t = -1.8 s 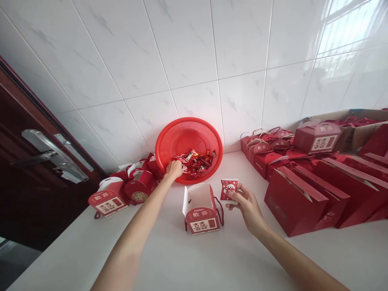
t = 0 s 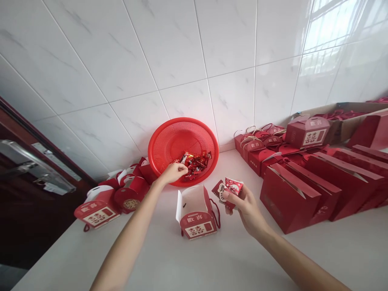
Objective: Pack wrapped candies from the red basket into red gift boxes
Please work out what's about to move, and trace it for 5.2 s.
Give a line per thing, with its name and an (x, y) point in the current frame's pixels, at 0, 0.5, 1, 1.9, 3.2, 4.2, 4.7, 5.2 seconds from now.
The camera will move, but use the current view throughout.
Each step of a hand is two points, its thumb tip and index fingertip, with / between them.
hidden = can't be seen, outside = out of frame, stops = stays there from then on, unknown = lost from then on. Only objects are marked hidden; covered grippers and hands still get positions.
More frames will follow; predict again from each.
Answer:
left hand: (191, 170)/(188, 172) (188, 166)/(186, 172) (191, 163)/(191, 153) (196, 176)/(199, 171) (213, 197)/(218, 182) (216, 198)/(218, 180) (215, 197)/(222, 182) (189, 156)/(192, 154)
right hand: (223, 190)/(228, 191) (221, 191)/(226, 192) (223, 188)/(224, 192) (222, 189)/(225, 192) (226, 191)/(218, 188) (227, 188)/(218, 186) (224, 191)/(218, 186) (229, 185)/(227, 184)

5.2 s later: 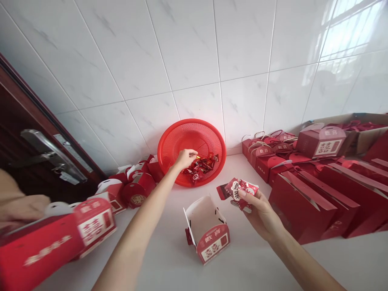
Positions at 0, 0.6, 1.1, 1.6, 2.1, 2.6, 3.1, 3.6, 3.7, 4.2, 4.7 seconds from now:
red gift box with cord handle: (208, 234) (208, 234) (208, 234) (208, 234) (210, 216) (209, 211) stops
small bunch of red candy packets: (239, 192) (239, 191) (237, 194) (236, 197) (238, 195) (237, 194) (234, 195) (213, 170) (209, 167) (207, 163) (208, 167)
left hand: (197, 156)/(199, 155) (207, 151)/(207, 153) (219, 184)/(225, 185) (199, 208)/(208, 204) (207, 187)/(214, 184) (223, 188)/(226, 182) (196, 175)/(199, 176) (201, 181)/(207, 177) (195, 176)/(201, 175) (193, 176)/(197, 180) (195, 177)/(198, 176)
right hand: (239, 189)/(236, 187) (238, 188)/(235, 189) (236, 192)/(231, 188) (235, 194)/(233, 192) (235, 192)/(234, 188) (226, 205)/(228, 194) (225, 197)/(228, 191) (204, 175)/(209, 170) (198, 171)/(204, 168) (199, 161)/(205, 161) (201, 168)/(204, 165)

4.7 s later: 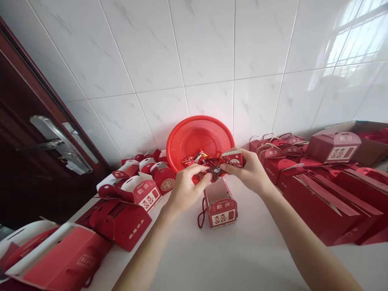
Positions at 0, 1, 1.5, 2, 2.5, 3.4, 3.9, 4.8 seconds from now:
left hand: (211, 173)/(213, 173) (218, 183)/(217, 165) (219, 186)/(218, 161) stops

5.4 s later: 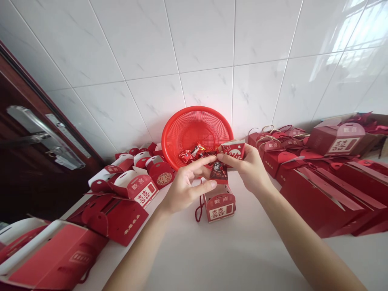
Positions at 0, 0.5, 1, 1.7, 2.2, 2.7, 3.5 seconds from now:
small bunch of red candy packets: (227, 158) (226, 157) (226, 157) (219, 159) (213, 167) (207, 162) (215, 193)
left hand: (218, 181)/(218, 157) (217, 180)/(217, 156) (217, 180)/(217, 157) (207, 173)/(210, 158) (212, 167)/(213, 161) (207, 162)/(204, 160) (205, 174)/(205, 173)
right hand: (217, 154)/(221, 154) (217, 154)/(220, 153) (218, 154)/(220, 153) (210, 155)/(213, 160) (211, 155)/(208, 158) (210, 170)/(208, 162) (221, 176)/(216, 178)

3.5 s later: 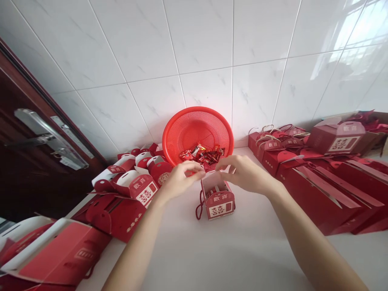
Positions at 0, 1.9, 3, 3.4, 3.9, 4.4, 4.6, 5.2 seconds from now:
red gift box with cord handle: (218, 199) (206, 205) (206, 208) (208, 215) (209, 212) (208, 213) (208, 216) (212, 230)
round red plastic basket: (198, 140) (198, 140) (198, 140) (198, 140) (198, 140) (193, 145) (195, 147) (200, 157)
left hand: (205, 173)/(205, 173) (203, 200)/(210, 176) (196, 186)/(204, 176) (210, 188)/(211, 176) (210, 190)/(211, 176) (209, 191)/(211, 176) (209, 191)/(212, 177) (214, 198)/(220, 185)
right hand: (221, 175)/(215, 177) (217, 213)/(213, 197) (216, 193)/(213, 193) (212, 203)/(218, 207) (220, 163)/(221, 164) (215, 164)/(212, 167) (219, 165)/(215, 169) (223, 165)/(218, 171)

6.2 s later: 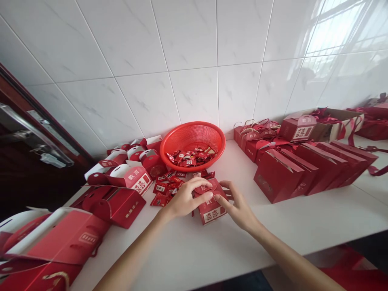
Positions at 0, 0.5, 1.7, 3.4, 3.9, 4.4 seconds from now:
red gift box with cord handle: (211, 202) (217, 211) (223, 213) (287, 132) stops
pile of red wrapped candies: (170, 188) (170, 188) (170, 188) (186, 190) (188, 200) (183, 199)
left hand: (211, 192)/(212, 186) (216, 209)/(219, 194) (257, 198)/(246, 160) (179, 178)/(173, 170) (191, 187)/(188, 178) (184, 186)/(182, 179)
right hand: (215, 194)/(216, 187) (231, 205)/(224, 203) (219, 188)/(219, 190) unknown

